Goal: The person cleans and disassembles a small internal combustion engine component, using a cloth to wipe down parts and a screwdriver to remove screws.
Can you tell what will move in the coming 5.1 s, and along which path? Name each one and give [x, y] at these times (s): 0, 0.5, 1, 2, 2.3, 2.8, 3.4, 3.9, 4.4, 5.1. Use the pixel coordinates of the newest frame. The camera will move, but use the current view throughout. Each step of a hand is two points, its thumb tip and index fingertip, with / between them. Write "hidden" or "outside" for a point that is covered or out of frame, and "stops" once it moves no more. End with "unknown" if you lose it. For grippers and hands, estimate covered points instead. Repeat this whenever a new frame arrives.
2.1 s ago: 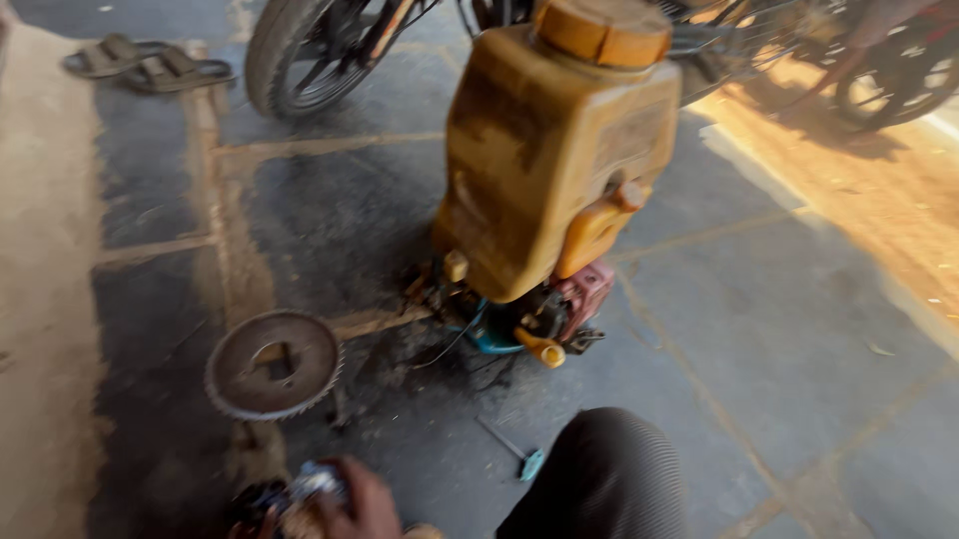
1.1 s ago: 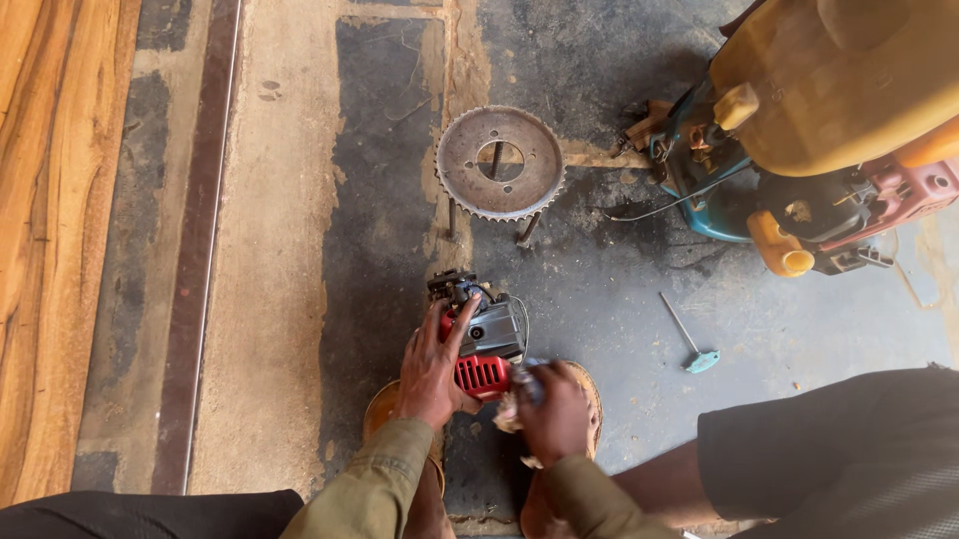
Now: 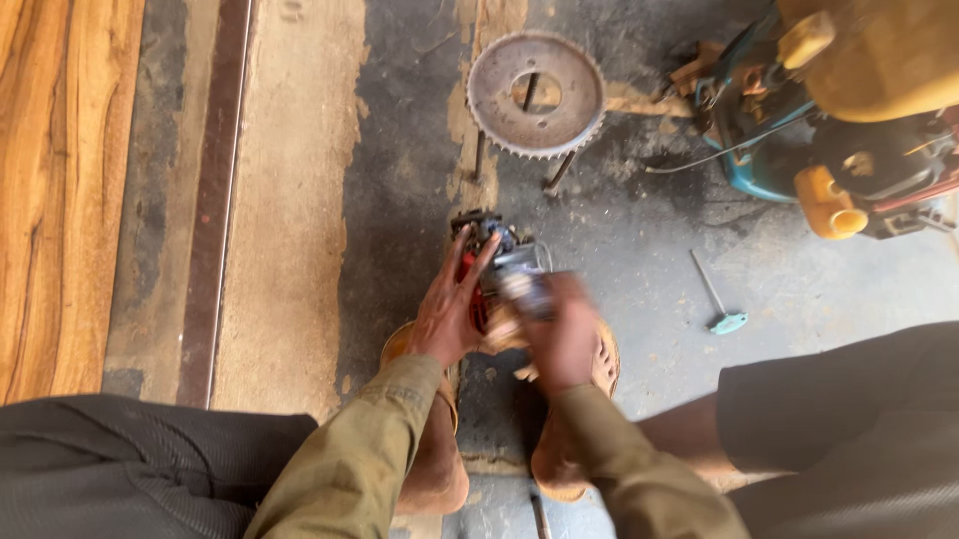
small engine with red cover: [489, 275] [497, 275] [490, 277] [490, 277] [492, 274] [489, 275] [492, 276] [492, 264] [492, 247] [491, 237]
blue and white rag: [518, 299] [581, 250] [523, 274] [532, 260] [534, 256] [534, 257] [537, 256] [532, 254] [541, 245] [542, 245]
left hand: [485, 329]/[492, 233] [502, 342]/[481, 231] [496, 344]/[471, 222] [471, 233]/[473, 210] [469, 226]/[472, 209] [473, 219]/[473, 205] [499, 250]/[477, 217] [511, 256]/[466, 219] [508, 246]/[471, 213] [506, 243]/[473, 209]
right hand: [522, 301]/[543, 275] [572, 241]/[590, 211] [525, 298]/[515, 266] [528, 278]/[540, 238] [529, 277]/[541, 238] [529, 276]/[542, 237] [526, 274]/[543, 236] [524, 260]/[538, 239] [537, 239]/[546, 243] [539, 239]/[547, 247]

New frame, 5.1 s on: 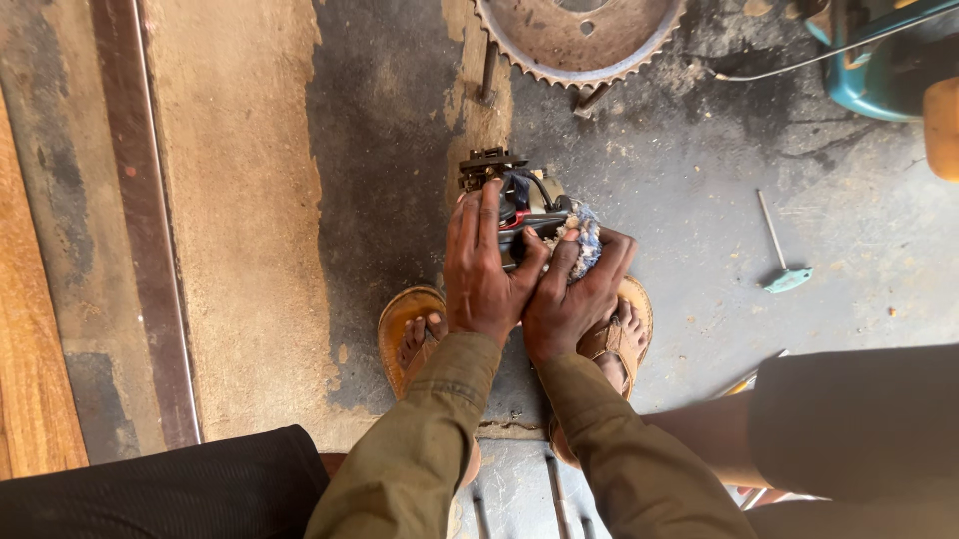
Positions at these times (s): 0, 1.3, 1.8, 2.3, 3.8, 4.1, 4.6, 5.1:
small engine with red cover: [512, 225] [515, 276] [491, 275] [500, 255] [509, 270] [509, 265] [512, 265] [513, 274]
blue and white rag: [580, 240] [521, 353] [535, 352] stops
green and yellow screwdriver: hidden hidden hidden [690, 413] [854, 233] [788, 228] [832, 193] [800, 215]
left hand: [531, 231]/[489, 181] [543, 256]/[529, 221] [502, 253]/[489, 221] [505, 245]/[495, 214] [518, 259]/[512, 219] [508, 263]/[501, 221] [504, 260]/[499, 220] [527, 264]/[521, 226]
right hand: [578, 235]/[586, 240] [516, 337]/[555, 314] [619, 445]/[606, 425] [774, 526]/[772, 521] [699, 236]/[721, 221] [694, 231]/[723, 215] [718, 204]/[738, 188] [687, 227]/[703, 208]

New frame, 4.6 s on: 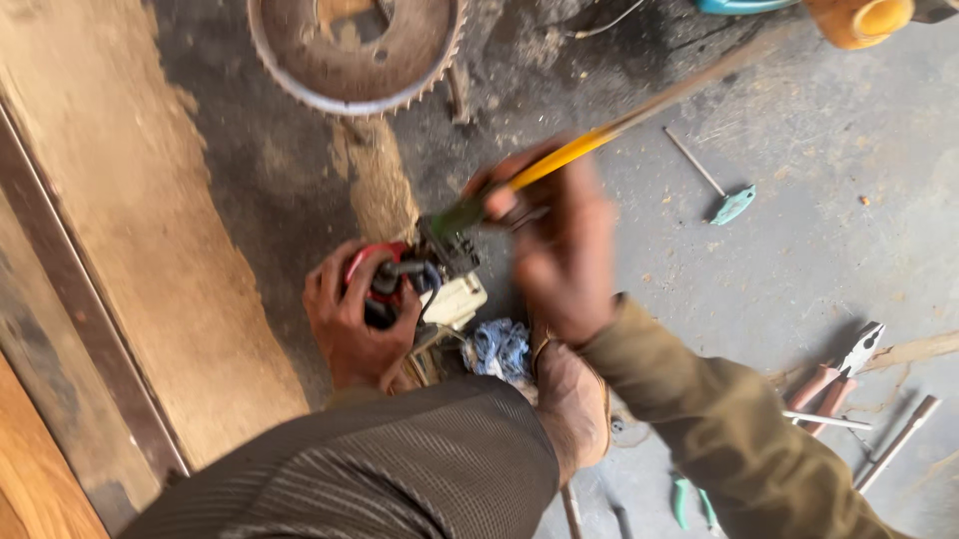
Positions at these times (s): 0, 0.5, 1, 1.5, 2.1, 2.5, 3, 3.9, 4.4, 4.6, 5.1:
small engine with red cover: [412, 290] [414, 299] [429, 291] [410, 283] [414, 285] [418, 286] [411, 290] [407, 289] [409, 290] [467, 242] [386, 286]
green and yellow screwdriver: [584, 147] [586, 171] [647, 266] [642, 335] stops
pink-handled pliers: [839, 374] [839, 374] [839, 374] [839, 374] [837, 344] [734, 299] [442, 309] [499, 271] [650, 277] [663, 292] [694, 325]
left hand: [404, 288]/[382, 255] [425, 285]/[404, 254] [445, 273]/[425, 248] [416, 278]/[398, 259] [426, 275]/[406, 243] [387, 274]/[377, 240] [372, 266]/[376, 239] [372, 254]/[375, 233] [466, 285]/[426, 241] [508, 239]/[471, 205] [427, 277]/[387, 249]
right hand: [495, 192]/[508, 171] [494, 218]/[505, 195] [628, 284]/[645, 284] [701, 348]/[720, 337] [798, 340]/[839, 339] [716, 306]/[721, 254] [502, 333]/[515, 249] [511, 308]/[532, 230] [616, 321]/[637, 280] [582, 323]/[602, 286] [676, 340]/[713, 307]

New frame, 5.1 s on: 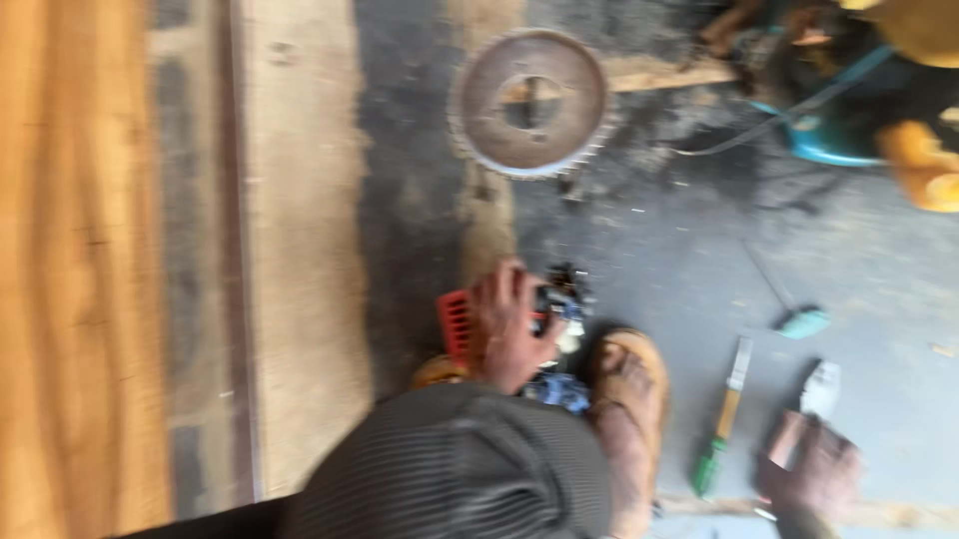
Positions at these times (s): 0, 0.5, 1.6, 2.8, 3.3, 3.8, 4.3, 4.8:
pink-handled pliers: [802, 419] [760, 380] stops
left hand: [556, 315]/[530, 284] [556, 327]/[529, 277] [507, 299]/[508, 288] [511, 296]/[509, 283] [510, 294]/[508, 286] [510, 293]/[508, 284] [515, 291]/[513, 281] [520, 290]/[513, 280]
right hand: [767, 440]/[811, 415] [543, 314]/[544, 287] [554, 312]/[538, 291] [545, 303]/[533, 288] [535, 304]/[534, 297] [549, 312]/[543, 283] [541, 311]/[540, 285] [538, 309]/[541, 286]

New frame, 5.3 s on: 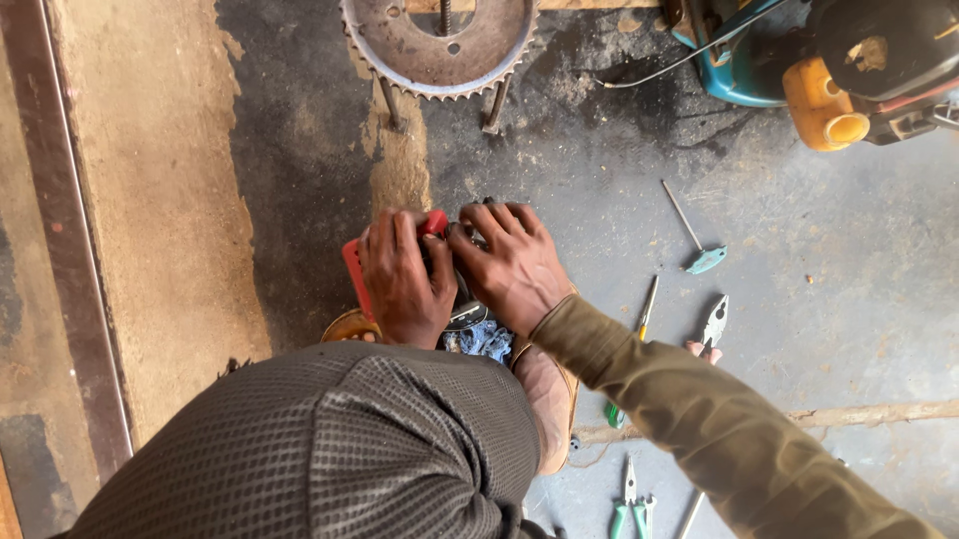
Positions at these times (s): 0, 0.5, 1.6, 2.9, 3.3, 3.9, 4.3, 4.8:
right hand: [457, 250]/[456, 226] [453, 248]/[457, 241] [469, 238]/[461, 215] [460, 257]/[455, 229] [460, 252]/[454, 228] [450, 251]/[445, 227] [462, 258]/[447, 225] [460, 267]/[436, 232]

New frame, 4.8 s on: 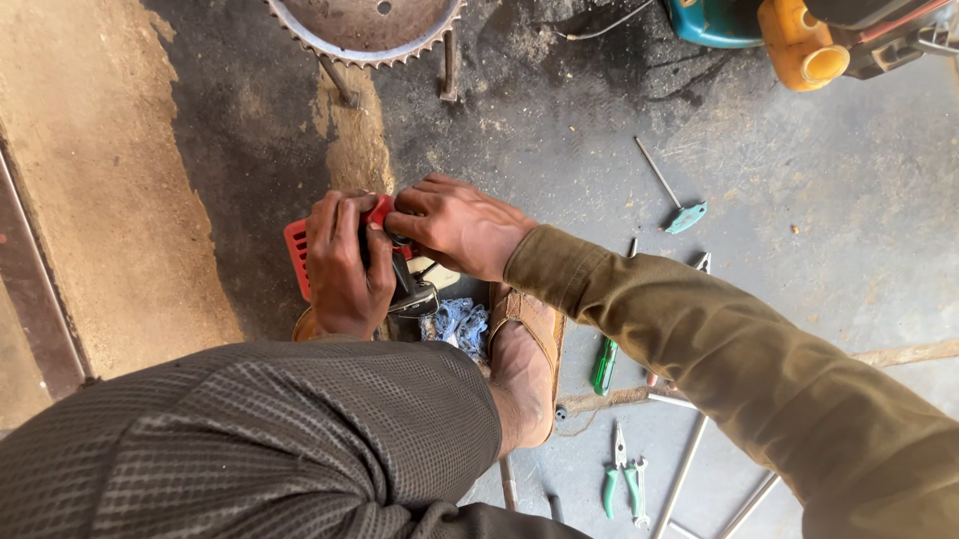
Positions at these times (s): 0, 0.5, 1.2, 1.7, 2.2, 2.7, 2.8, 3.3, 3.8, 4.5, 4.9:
small engine with red cover: [382, 255] [378, 250] [402, 254] [399, 248] [408, 256] [431, 264] [434, 264] [437, 245] [431, 229] [424, 232] [427, 239]
green and yellow screwdriver: [610, 347] [610, 347] [610, 347] [610, 347] [610, 347] [610, 347] [610, 347] [610, 347] [610, 347] [627, 324] [598, 369]
left hand: [375, 218]/[375, 202] [382, 218]/[374, 202] [406, 222]/[382, 194] [389, 207]/[361, 194] [426, 228]/[408, 208] [463, 276]/[459, 237] [467, 274]/[460, 233] [463, 213]/[430, 172] [453, 179]/[422, 153] [447, 177]/[417, 156] [438, 181]/[407, 157]
right hand: [414, 255]/[384, 221] [412, 248]/[385, 222] [519, 276]/[518, 260] [508, 302]/[513, 279] [507, 298]/[516, 272] [503, 337]/[499, 268] [493, 345]/[490, 275] [492, 315]/[492, 264] [527, 320]/[535, 282] [608, 365]/[614, 344] [606, 423]/[603, 382]

